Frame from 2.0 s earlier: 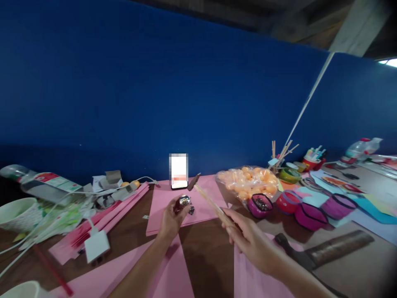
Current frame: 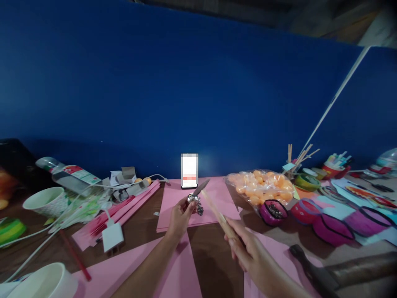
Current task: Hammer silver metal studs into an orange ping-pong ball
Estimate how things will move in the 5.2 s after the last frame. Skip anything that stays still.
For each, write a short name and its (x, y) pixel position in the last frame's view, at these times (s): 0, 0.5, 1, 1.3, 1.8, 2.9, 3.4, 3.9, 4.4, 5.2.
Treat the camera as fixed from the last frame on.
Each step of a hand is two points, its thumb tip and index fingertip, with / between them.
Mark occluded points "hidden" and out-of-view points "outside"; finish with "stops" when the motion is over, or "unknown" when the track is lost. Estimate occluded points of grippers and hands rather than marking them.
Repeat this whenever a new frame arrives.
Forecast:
small hammer with light wooden handle: (220, 215) (220, 215) (221, 213) (220, 213) (216, 219) hidden (233, 210) stops
left hand: (196, 202)/(196, 198) (195, 202)/(189, 190) (194, 201)/(190, 193) (193, 200)/(191, 196) (190, 198)/(189, 198) (191, 199)/(191, 199) stops

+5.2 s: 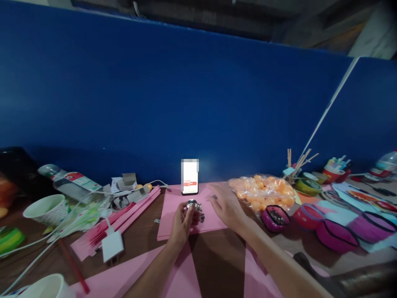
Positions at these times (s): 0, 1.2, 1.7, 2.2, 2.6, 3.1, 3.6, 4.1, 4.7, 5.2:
left hand: (193, 206)/(195, 205) (191, 205)/(190, 201) (191, 205)/(191, 201) (192, 206)/(189, 197) (194, 208)/(189, 198) (193, 207)/(189, 197) (194, 207)/(188, 197) (195, 208)/(189, 197) stops

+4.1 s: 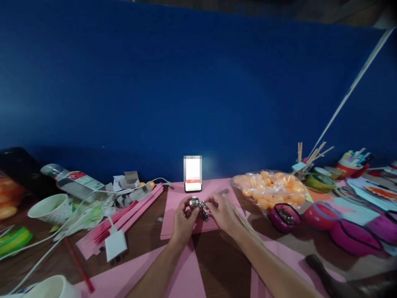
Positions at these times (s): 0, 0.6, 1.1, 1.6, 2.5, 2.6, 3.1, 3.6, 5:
right hand: (209, 202)/(206, 204) (206, 203)/(203, 205) (204, 205)/(201, 205) (204, 204)/(202, 207) (203, 205)/(202, 209) stops

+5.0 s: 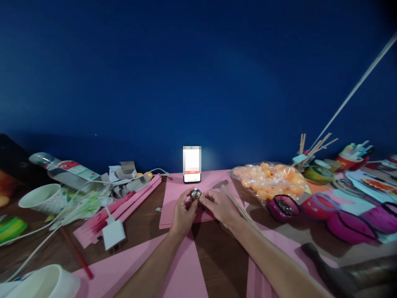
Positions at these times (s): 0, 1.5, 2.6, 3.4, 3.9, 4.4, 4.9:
left hand: (198, 199)/(193, 187) (198, 199)/(194, 187) (199, 200)/(197, 188) (197, 198)/(195, 187) (191, 194)/(194, 187) (190, 195)/(194, 187) (202, 200)/(195, 188)
right hand: (201, 198)/(201, 201) (200, 197)/(201, 200) (200, 198)/(201, 191) (201, 195)/(200, 192) (205, 189)/(204, 186) (211, 153)/(204, 149) (239, 215)/(235, 200)

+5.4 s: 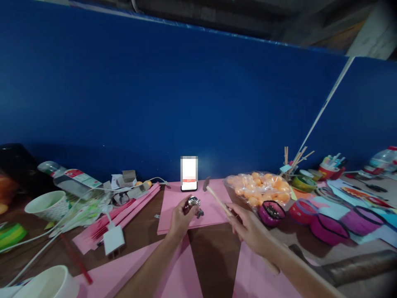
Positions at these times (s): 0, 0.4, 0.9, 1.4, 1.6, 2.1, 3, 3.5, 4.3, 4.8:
small hammer with light wooden handle: (225, 208) (219, 215) (216, 219) (214, 222) (214, 222) (211, 225) (220, 215) (217, 215) (214, 215) (214, 214)
silver-studded ping-pong ball: (193, 202) (193, 202) (192, 203) (191, 203) (191, 203) (188, 205) (192, 200) (189, 201) (188, 201) (185, 197)
left hand: (198, 205)/(193, 195) (198, 206)/(194, 196) (199, 206)/(196, 197) (199, 207)/(195, 198) (199, 206)/(195, 198) (199, 209)/(194, 200) (197, 205)/(192, 194) (192, 202)/(189, 198) (185, 198)/(192, 201) (181, 197)/(183, 196)
right hand: (230, 217)/(223, 207) (226, 227)/(218, 221) (223, 231)/(215, 225) (222, 232)/(216, 230) (221, 234)/(215, 230) (219, 237)/(212, 229) (225, 228)/(217, 218) (221, 226)/(214, 216) (219, 226)/(213, 215) (218, 226)/(210, 213)

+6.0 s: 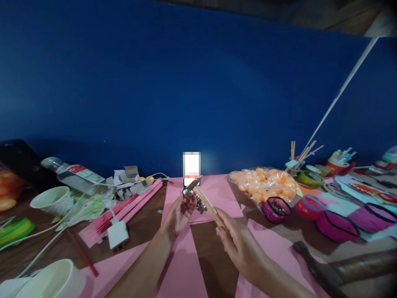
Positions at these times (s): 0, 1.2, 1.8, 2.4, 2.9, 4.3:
small hammer with light wooden handle: (214, 214) (219, 214) (220, 215) (218, 216) (235, 208) (238, 229)
silver-studded ping-pong ball: (187, 193) (191, 195) (191, 196) (191, 194) (182, 191) (140, 153)
left hand: (184, 194)/(189, 193) (189, 197)/(189, 188) (193, 201)/(189, 188) (187, 195)/(191, 192) (178, 192)/(185, 189) (129, 155)/(151, 149)
right hand: (221, 229)/(213, 210) (224, 226)/(216, 213) (226, 228)/(219, 212) (225, 229)/(217, 213) (241, 213)/(234, 200) outside/(163, 279)

